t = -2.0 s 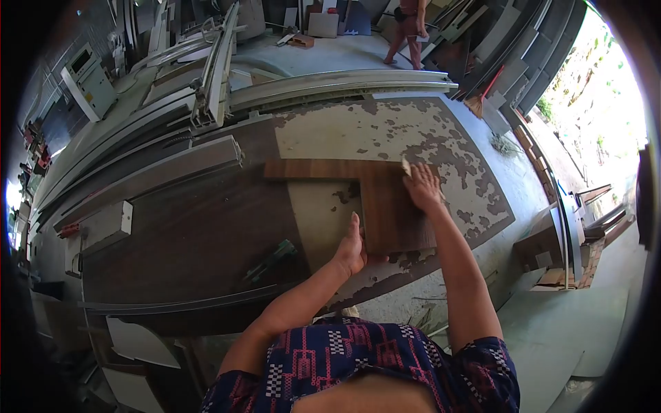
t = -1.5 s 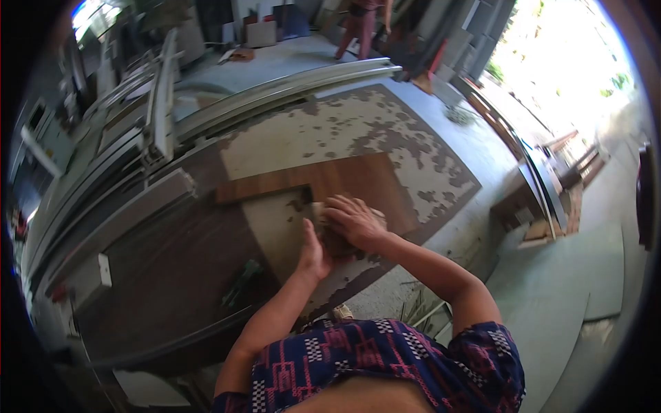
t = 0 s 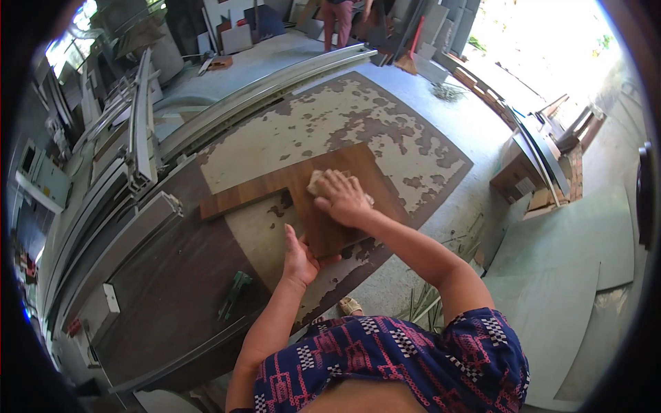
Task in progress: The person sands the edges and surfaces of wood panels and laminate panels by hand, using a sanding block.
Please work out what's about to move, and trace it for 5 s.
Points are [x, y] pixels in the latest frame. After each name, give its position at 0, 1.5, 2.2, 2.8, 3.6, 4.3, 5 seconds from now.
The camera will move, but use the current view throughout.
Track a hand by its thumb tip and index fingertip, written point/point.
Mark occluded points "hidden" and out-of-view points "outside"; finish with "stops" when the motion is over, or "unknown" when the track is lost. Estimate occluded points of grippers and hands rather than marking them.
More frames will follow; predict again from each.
worn tan sanding pad: [323, 184] [294, 165] [347, 147] [339, 181] [271, 167] [308, 163] [318, 156]
left hand: [285, 224]/[322, 225] [320, 237]/[323, 231] [313, 232]/[322, 227] [284, 224]/[323, 224] [312, 233]/[320, 230] [311, 229]/[322, 227] [295, 226]/[323, 226]
right hand: [319, 201]/[323, 178] [282, 178]/[297, 155] [339, 160]/[352, 141] [342, 204]/[344, 178] [267, 178]/[267, 162] [301, 177]/[304, 161] [306, 170]/[314, 149]

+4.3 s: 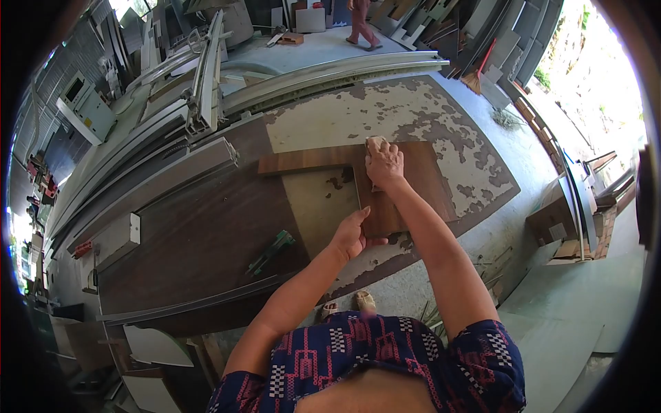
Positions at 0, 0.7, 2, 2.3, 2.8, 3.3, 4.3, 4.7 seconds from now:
L-shaped brown wood panel: [390, 178] [386, 177] [388, 176] [387, 176] [390, 175] [391, 175] [401, 166] [433, 152]
worn tan sanding pad: [377, 146] [386, 143] [410, 174] [372, 144] [348, 145] [389, 196] [434, 143] [471, 110]
left hand: [368, 207]/[377, 208] [353, 200]/[378, 207] [349, 196]/[381, 206] [365, 207]/[377, 208] [369, 208]/[376, 209] [352, 195]/[379, 203] [298, 226]/[292, 210] [319, 215]/[307, 211]
right hand: [367, 157]/[373, 143] [373, 152]/[384, 135] [410, 200]/[412, 176] [362, 154]/[369, 135] [351, 157]/[343, 143] [386, 238]/[394, 200] [444, 158]/[440, 137] [491, 120]/[476, 103]

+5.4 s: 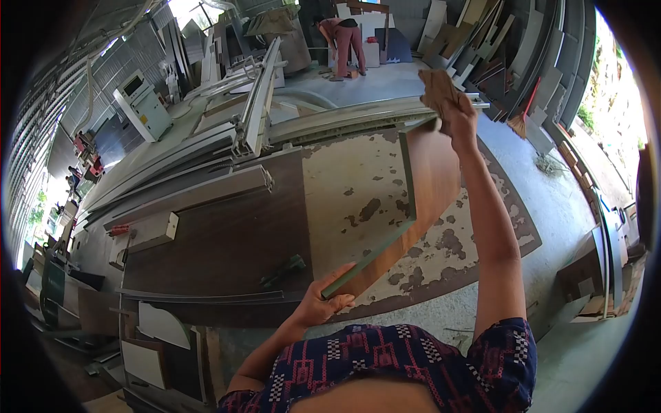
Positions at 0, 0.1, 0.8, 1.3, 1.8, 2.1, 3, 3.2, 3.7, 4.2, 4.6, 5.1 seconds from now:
L-shaped brown wood panel: [431, 196] [428, 195] [408, 200] [408, 199] [408, 195] [403, 196] [400, 200] [401, 201] [397, 201] [411, 194] stops
worn tan sanding pad: [439, 93] [431, 114] [395, 212] [384, 191] [375, 165] [398, 178] [423, 173] [386, 162] [429, 183] [399, 227] [420, 216] [395, 242]
left hand: [350, 297]/[351, 268] [348, 292]/[350, 263] [332, 287]/[343, 268] [334, 286]/[344, 272] [336, 290]/[345, 275] [335, 291]/[343, 275] [333, 289]/[342, 278] [333, 286]/[342, 279] [335, 284]/[341, 278] [353, 265]/[359, 264] [322, 293]/[329, 277] [175, 327]/[163, 331]
right hand: [444, 103]/[443, 98] [442, 125]/[443, 116] [406, 222]/[404, 207] [384, 199]/[379, 188] [359, 168]/[360, 159] [401, 189]/[402, 175] [417, 183]/[423, 169] [376, 171]/[385, 155] [430, 196]/[433, 182] [406, 242]/[402, 222] [422, 231]/[427, 211] [402, 258]/[397, 237]

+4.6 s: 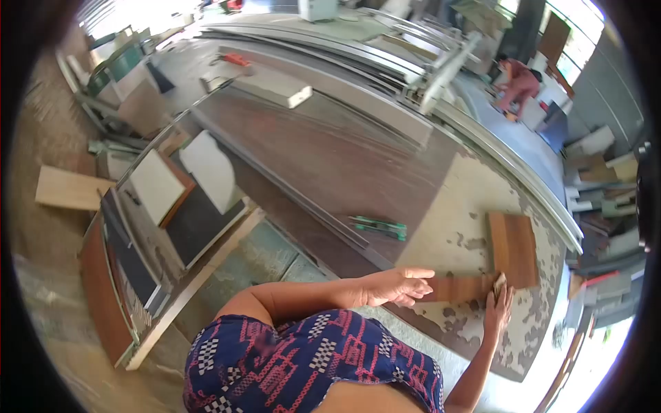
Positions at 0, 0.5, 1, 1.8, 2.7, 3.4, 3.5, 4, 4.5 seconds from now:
worn tan sanding pad: [500, 285] [474, 287] [470, 286] [472, 282] [482, 281] [494, 275] [496, 265] [359, 242] [428, 217]
white rectangular laminate panel: [157, 186] [157, 186] [153, 185] [156, 187] [157, 185] [401, 230] [409, 235] [410, 222] [405, 224]
left hand: [428, 287]/[428, 273] [234, 187]/[214, 179] [162, 208]/[146, 218] [158, 214]/[144, 224] [140, 216]/[140, 210] [359, 212]/[375, 207] [374, 211]/[386, 211] [364, 183]/[382, 187] [363, 179]/[385, 184]
right hand: [492, 296]/[506, 286] [467, 303]/[479, 284] [463, 289]/[475, 280] [464, 282]/[477, 277] [477, 291]/[485, 282] [489, 288]/[496, 279] [491, 279]/[497, 269] [362, 266]/[369, 231] [424, 230]/[434, 214]

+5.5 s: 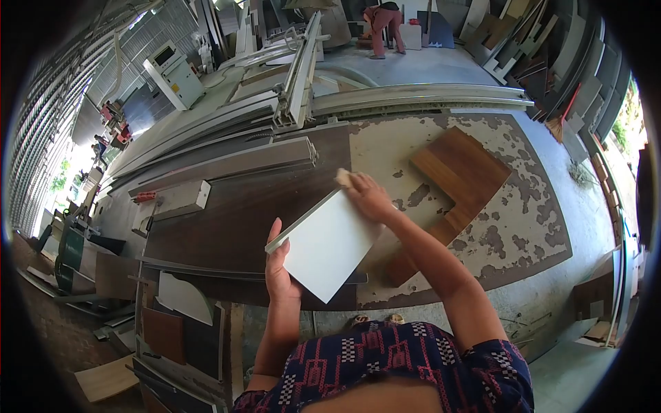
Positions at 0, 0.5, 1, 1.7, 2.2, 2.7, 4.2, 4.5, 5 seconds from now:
worn tan sanding pad: [347, 180] [326, 238] [345, 246] [378, 159] [363, 159] [249, 230] [320, 185] [340, 199] [464, 231]
white rectangular laminate panel: [326, 242] [334, 235] [341, 227] [361, 186] [310, 207] [301, 214] [302, 232] [297, 222] [380, 160]
left hand: [283, 241]/[280, 220] [268, 232]/[280, 216] [277, 217]/[291, 208] [351, 211]/[349, 186] [295, 241]/[292, 225] [275, 255]/[262, 228] [287, 270]/[275, 253] [270, 259]/[264, 242] [341, 172]/[339, 162]
right hand: [350, 191]/[354, 174] [337, 267]/[335, 226] [355, 264]/[352, 234] [381, 185]/[379, 159] [366, 150]/[361, 149] [266, 243]/[253, 223] [317, 198]/[323, 181] [343, 217]/[344, 204] [474, 243]/[482, 219]

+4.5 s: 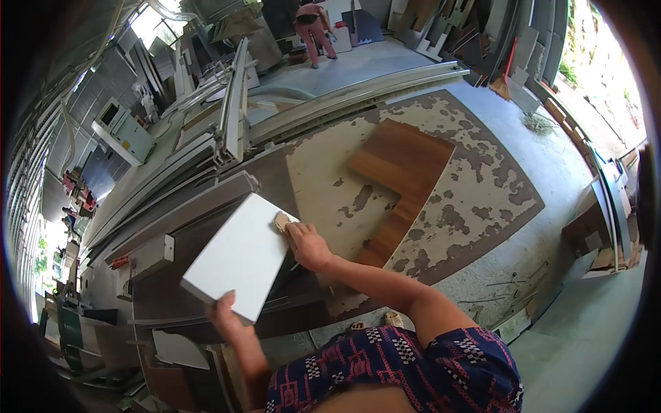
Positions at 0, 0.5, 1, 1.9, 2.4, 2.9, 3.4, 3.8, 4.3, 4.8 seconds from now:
worn tan sanding pad: [283, 223] [414, 221] [475, 234] [400, 222] [357, 244] [361, 250] [373, 229] [379, 206] [323, 232] [251, 296]
white rectangular laminate panel: [242, 257] [302, 179] [394, 161] [403, 158] stops
reddish-brown notched panel: [174, 386] [174, 386] [174, 386] [174, 386] [171, 388] [165, 392] [160, 392] [179, 332] [269, 259] [276, 244]
left hand: [228, 296]/[220, 282] [263, 203]/[262, 192] [372, 179]/[367, 179] [174, 358]/[177, 354] [188, 403]/[197, 409] outside/[179, 412] [168, 412]/[169, 411] [151, 373]/[153, 362] [218, 268]/[224, 263] [217, 263]/[225, 249]
right hand: [290, 239]/[288, 228] [428, 230]/[429, 204] [486, 247]/[484, 234] [407, 211]/[400, 216] [361, 234]/[357, 229] [359, 240]/[356, 227] [380, 232]/[370, 213] [384, 217]/[376, 204] [343, 244]/[333, 229] [277, 309]/[257, 294]

